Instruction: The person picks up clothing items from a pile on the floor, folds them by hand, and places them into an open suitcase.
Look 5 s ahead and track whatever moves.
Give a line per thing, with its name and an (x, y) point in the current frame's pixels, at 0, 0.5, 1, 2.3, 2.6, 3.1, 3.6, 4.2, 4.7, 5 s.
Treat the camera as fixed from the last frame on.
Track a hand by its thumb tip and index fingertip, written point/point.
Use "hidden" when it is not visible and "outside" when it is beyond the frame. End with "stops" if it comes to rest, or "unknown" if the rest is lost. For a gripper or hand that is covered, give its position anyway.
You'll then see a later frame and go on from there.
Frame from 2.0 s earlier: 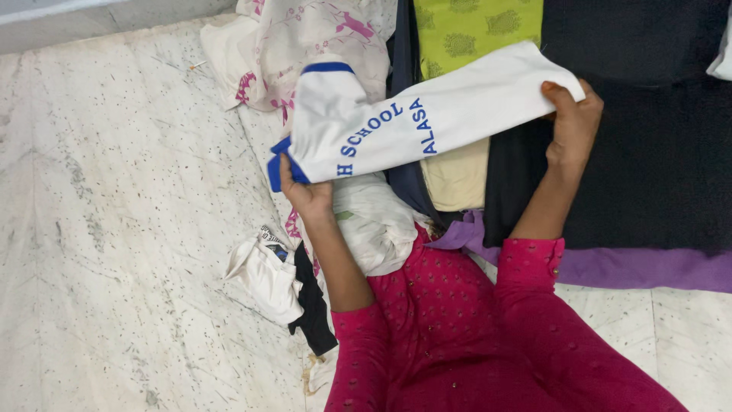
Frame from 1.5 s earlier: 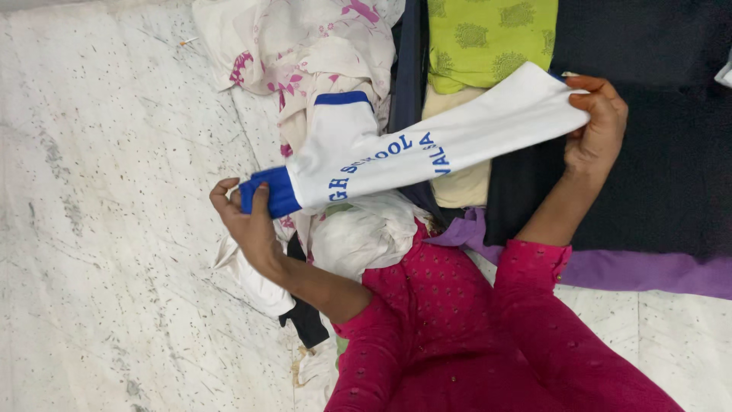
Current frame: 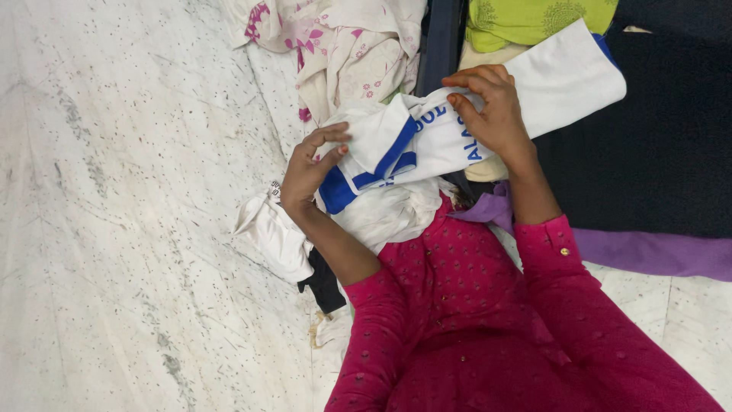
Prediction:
white school T-shirt with blue collar and lettering: (446, 130) (458, 123) (468, 108) (654, 44) outside (598, 119) (610, 127) (594, 132) (633, 132) (618, 135)
left hand: (347, 153)/(344, 139) (345, 160)/(323, 138) (362, 135)/(363, 86) (478, 84)/(474, 58) (521, 100)/(555, 90) (553, 118)/(548, 91) (529, 101)/(542, 100) (533, 113)/(535, 101) (540, 181)/(544, 149) outside
right hand: (449, 100)/(446, 84) (367, 211)/(347, 156) (454, 129)/(453, 102) (714, 38)/outside (643, 130)/(689, 95) (658, 137)/(703, 112) (713, 154)/(719, 126) (560, 127)/(612, 88) (522, 154)/(559, 132) (543, 131)/(555, 120)

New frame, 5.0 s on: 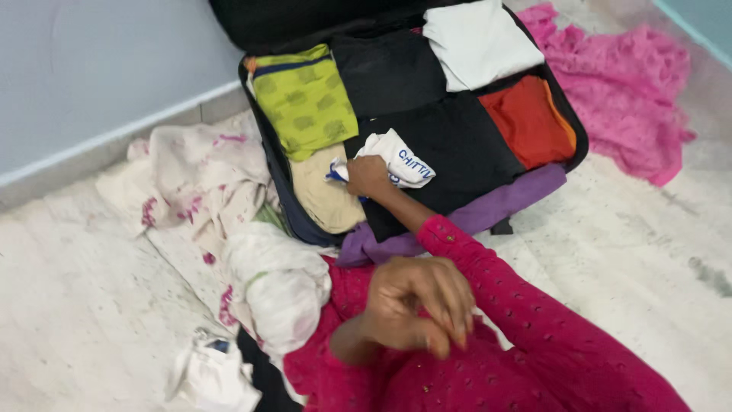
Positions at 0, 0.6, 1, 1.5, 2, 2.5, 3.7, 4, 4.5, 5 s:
white school T-shirt with blue collar and lettering: (391, 160) (389, 149) (388, 147) (387, 146) (388, 144) (386, 144) (385, 144) (383, 146) (382, 151) (464, 99)
left hand: (435, 335)/(439, 310) (559, 374)/(572, 345) (545, 358)/(575, 327) (538, 346)/(567, 317) (539, 339)/(559, 308) (538, 334)/(557, 306) (536, 319)/(552, 295) (528, 319)/(550, 296) (372, 211)/(371, 201) (351, 231)/(346, 223)
right hand: (353, 181)/(356, 173) (357, 177)/(361, 163) (354, 175)/(361, 162) (353, 175)/(359, 160) (353, 174)/(359, 160) (353, 173)/(358, 159) (352, 174)/(358, 160) (350, 174)/(355, 161) (360, 165)/(365, 152) (461, 110)/(470, 91)

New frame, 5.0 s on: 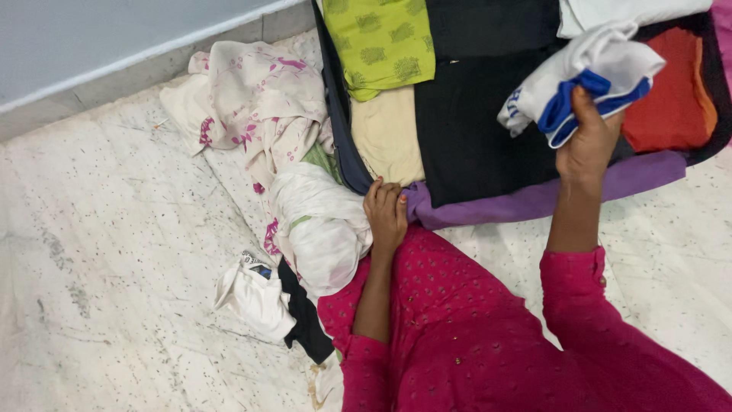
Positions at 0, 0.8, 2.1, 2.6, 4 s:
white school T-shirt with blue collar and lettering: (581, 80) (394, 136) (402, 134) (403, 137) (394, 135)
left hand: (403, 196)/(400, 187) (402, 192)/(394, 173) (421, 102)/(403, 81) (397, 103)/(375, 85) (469, 328)/(474, 308)
right hand: (572, 92)/(591, 71) (402, 118)/(414, 88) (422, 91)/(421, 70) (418, 86)/(418, 70) (383, 121)/(378, 100)

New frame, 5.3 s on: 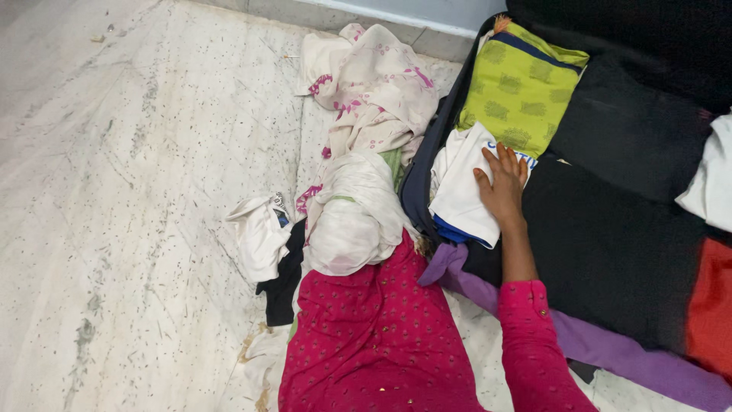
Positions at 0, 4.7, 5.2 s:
folded black garment: (284, 280) (298, 279) (287, 308)
left hand: (332, 351)/(339, 345) (311, 296)/(279, 284) (293, 318)/(294, 309)
right hand: (477, 172)/(486, 150) (512, 196)/(517, 185) unknown

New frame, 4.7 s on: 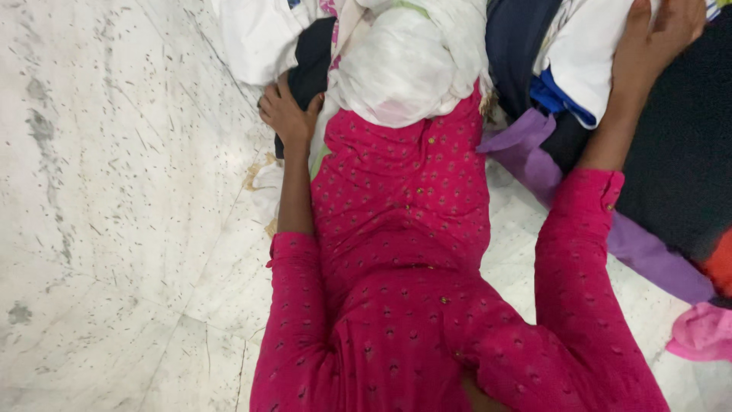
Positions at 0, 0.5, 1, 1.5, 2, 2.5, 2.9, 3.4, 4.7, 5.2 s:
folded black garment: (307, 69) (295, 105) (247, 120) (440, 194) (426, 164) (428, 138) (431, 141) (416, 141) outside outside
left hand: (323, 95)/(282, 70) (302, 118)/(302, 106) (294, 169)/(249, 141) (384, 184)/(382, 152) (368, 171)/(369, 165) (412, 176)/(403, 143) (415, 170)/(414, 140) (315, 111)/(312, 90) (402, 229)/(410, 236) (386, 182)/(403, 189)

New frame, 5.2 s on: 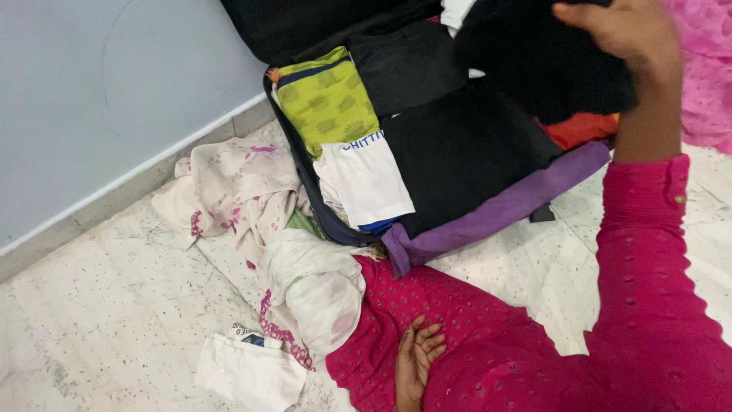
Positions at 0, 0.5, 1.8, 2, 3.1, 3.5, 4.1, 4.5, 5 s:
folded black garment: (543, 55) (440, 157) (450, 119) (437, 138) (422, 150) (427, 152) stops
left hand: (408, 328)/(422, 317) (415, 322)/(422, 311) (415, 176)/(401, 143) (406, 178)/(387, 169) (413, 192)/(400, 179) (441, 170)/(424, 154) (431, 120)/(415, 95) (398, 113)/(379, 101) (388, 106)/(380, 113)
right hand: (562, 17)/(567, 14) (468, 199)/(449, 181) (533, 139)/(510, 132) (481, 191)/(469, 177) (413, 101)/(417, 84) (460, 81)/(454, 80) (448, 87)/(445, 78) (452, 84)/(447, 73) (435, 78)/(447, 73)

